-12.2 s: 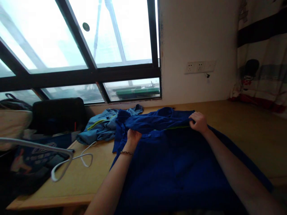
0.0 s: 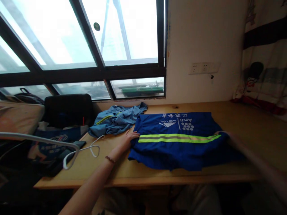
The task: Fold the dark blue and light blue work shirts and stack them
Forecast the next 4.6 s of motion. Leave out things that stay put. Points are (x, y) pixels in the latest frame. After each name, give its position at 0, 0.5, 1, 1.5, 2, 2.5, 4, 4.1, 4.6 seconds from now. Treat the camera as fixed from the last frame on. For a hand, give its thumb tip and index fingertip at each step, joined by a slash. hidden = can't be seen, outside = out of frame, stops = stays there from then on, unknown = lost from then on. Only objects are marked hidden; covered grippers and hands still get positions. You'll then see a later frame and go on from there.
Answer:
dark blue work shirt: (178, 140) (178, 139) (182, 150) (184, 153) (181, 147) stops
left hand: (131, 142)/(140, 137) (138, 143)/(146, 141) (131, 156)/(144, 151) (169, 192)/(173, 185) (167, 145)/(167, 145) (186, 159)/(175, 156) (164, 151)/(170, 140) (165, 149)/(171, 136) (168, 145)/(169, 136)
right hand: (221, 138)/(215, 135) (220, 139)/(209, 137) unknown

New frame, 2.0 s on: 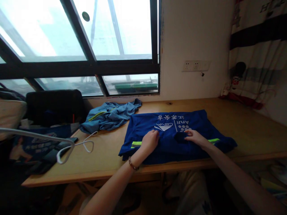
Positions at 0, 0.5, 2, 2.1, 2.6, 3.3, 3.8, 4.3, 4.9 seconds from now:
left hand: (160, 137)/(160, 136) (176, 146)/(167, 145) (157, 141)/(163, 131) (158, 139)/(164, 128) (161, 136)/(162, 128) (167, 156)/(164, 155) (170, 156)/(170, 135) (149, 152)/(150, 139) (141, 144)/(145, 136)
right hand: (185, 138)/(183, 134) (184, 138)/(181, 137) (185, 129)/(186, 130) (180, 135)/(182, 131) (166, 157)/(166, 160) (187, 148)/(186, 142) (177, 146)/(174, 134) (210, 143)/(207, 133) (221, 152)/(218, 142)

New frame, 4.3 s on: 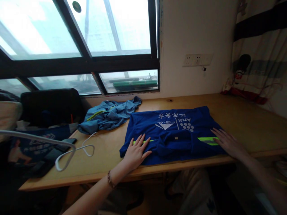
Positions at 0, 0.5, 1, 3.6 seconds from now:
dark blue work shirt: (175, 134) (181, 133) (186, 143) (215, 118)
left hand: (151, 152)/(151, 138) (142, 144)/(145, 135) (146, 122)/(145, 119) (186, 157)/(191, 153)
right hand: (214, 141)/(211, 131) (226, 150)/(222, 139) (195, 187)/(186, 174) (177, 120)/(179, 115)

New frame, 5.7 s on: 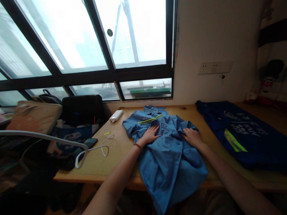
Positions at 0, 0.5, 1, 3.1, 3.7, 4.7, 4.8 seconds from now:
light blue work shirt: (166, 149) (175, 153) hidden (169, 151) (169, 149) (170, 146) (170, 146)
left hand: (161, 136)/(159, 126) (157, 131)/(158, 125) (157, 145)/(158, 137) (155, 128)/(154, 123) (163, 133)/(165, 127) (164, 123)/(163, 124) (163, 123)/(162, 123)
right hand: (182, 135)/(183, 133) (251, 175)/(246, 182) unknown

